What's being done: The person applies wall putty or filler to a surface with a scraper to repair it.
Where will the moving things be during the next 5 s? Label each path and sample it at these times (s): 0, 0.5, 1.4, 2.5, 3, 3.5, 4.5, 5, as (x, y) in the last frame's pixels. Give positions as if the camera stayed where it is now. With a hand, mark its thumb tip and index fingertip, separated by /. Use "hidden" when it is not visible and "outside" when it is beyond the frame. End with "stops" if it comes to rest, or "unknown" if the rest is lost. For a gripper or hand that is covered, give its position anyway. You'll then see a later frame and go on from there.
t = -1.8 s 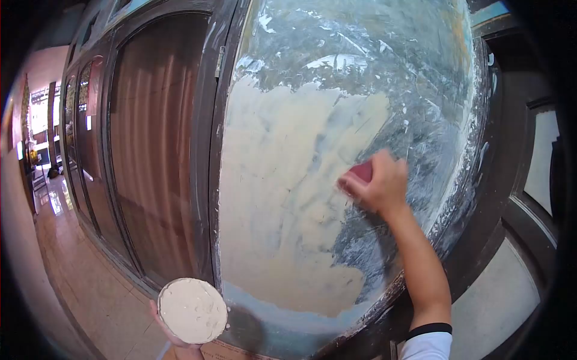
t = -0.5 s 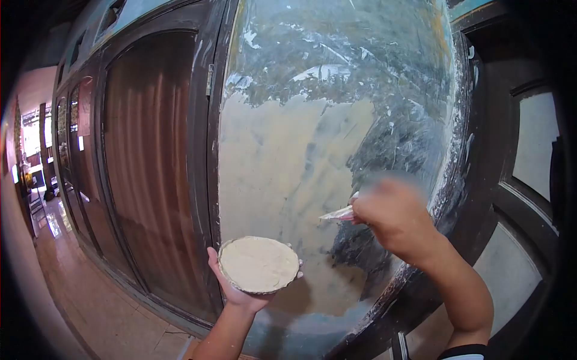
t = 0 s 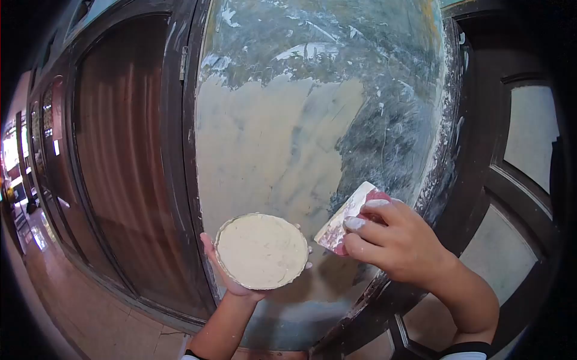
round tub of cream putty: (261, 251) (240, 243) (203, 261) (201, 283) (219, 285) (214, 276) (231, 278) (222, 281)
red plastic scraper: (352, 218) (332, 213) (279, 234) (270, 232) (356, 150) (358, 141) (378, 117) (352, 146)
left hand: (200, 234)/(266, 209) (181, 222)/(247, 200) (147, 236)/(203, 218) (143, 247)/(216, 231) (163, 254)/(234, 235) (153, 258)/(220, 226) (172, 269)/(234, 235) (164, 272)/(225, 240)
right hand: (359, 248)/(351, 241) (335, 252)/(323, 239) (283, 277)/(270, 263) (277, 270)/(262, 259) (363, 136)/(371, 129) (343, 138)/(369, 122) (365, 104)/(389, 105) (342, 135)/(370, 122)

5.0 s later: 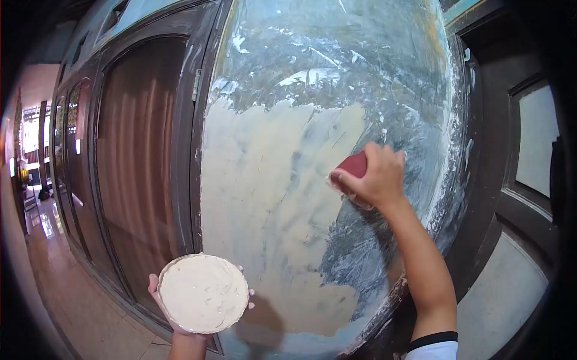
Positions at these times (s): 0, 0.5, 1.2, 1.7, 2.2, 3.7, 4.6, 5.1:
round tub of cream putty: (203, 293) (211, 293) (247, 265) (218, 264) (195, 272) (200, 274) (223, 284) (215, 291)
red plastic scraper: (352, 174) (390, 145) (316, 233) (305, 238) (281, 244) (376, 151) (367, 151) (387, 132)
left hand: (149, 272)/(211, 254) (158, 269)/(223, 256) (190, 236)/(249, 222) (159, 229)/(213, 217) (140, 231)/(192, 222) (149, 244)/(204, 230) (169, 263)/(220, 241) (160, 274)/(210, 249)
right hand: (342, 162)/(372, 149) (385, 129)/(410, 135) (346, 249)/(324, 239) (316, 276)/(301, 264) (291, 288)/(270, 272) (362, 143)/(385, 127) (352, 145)/(381, 128) (376, 115)/(402, 115)

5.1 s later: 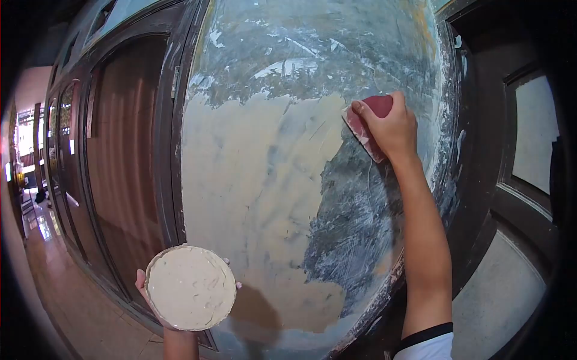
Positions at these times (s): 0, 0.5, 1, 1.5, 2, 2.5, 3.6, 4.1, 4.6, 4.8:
round tub of cream putty: (190, 288) (181, 293) (173, 297) (166, 295) (161, 295) (189, 287) (141, 281) (137, 285) (133, 288) (136, 290)
red plastic scraper: (370, 122) (342, 149) (373, 131) (349, 155) (350, 147) (351, 140) (172, 301) (162, 308) (136, 315) (130, 291)
left hand: (138, 271)/(185, 246) (126, 274)/(168, 245) (119, 278)/(165, 252) (117, 279)/(156, 258) (113, 280)/(157, 257) (139, 262)/(192, 248) (104, 240)/(139, 241) unknown
right hand: (356, 105)/(387, 104) (327, 136)/(361, 121) (363, 110)/(395, 113) (333, 142)/(367, 133) (336, 133)/(369, 123) (367, 134)/(370, 113) (187, 344)/(177, 324) (177, 347)/(168, 329) (155, 350)/(142, 332) (155, 323)/(139, 308)

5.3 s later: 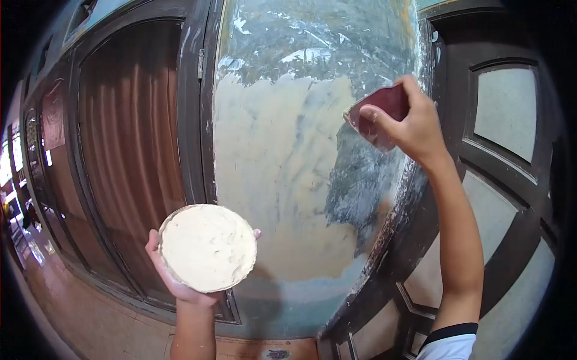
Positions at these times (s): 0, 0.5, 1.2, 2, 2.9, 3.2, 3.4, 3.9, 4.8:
round tub of cream putty: (207, 248) (208, 213) (258, 213) (232, 243) (234, 246) (238, 243) (235, 244) (254, 237) (282, 207)
red plastic scraper: (379, 115) (359, 134) (353, 138) (355, 134) (362, 124) (362, 124) (350, 149) (362, 129) (340, 182)
left hand: (150, 233)/(200, 204) (153, 209)/(197, 177) (212, 211)/(245, 180) (182, 252)/(215, 210) (182, 255)/(223, 208) (187, 253)/(225, 203) (187, 252)/(223, 205) (206, 238)/(240, 203) (235, 193)/(277, 175)
right hand: (367, 109)/(392, 90) (347, 133)/(367, 119) (343, 140)/(363, 122) (344, 134)/(365, 120) (351, 115)/(372, 110) (352, 116)/(374, 109) (340, 146)/(360, 130) (345, 127)/(367, 116) (355, 206)/(345, 199)

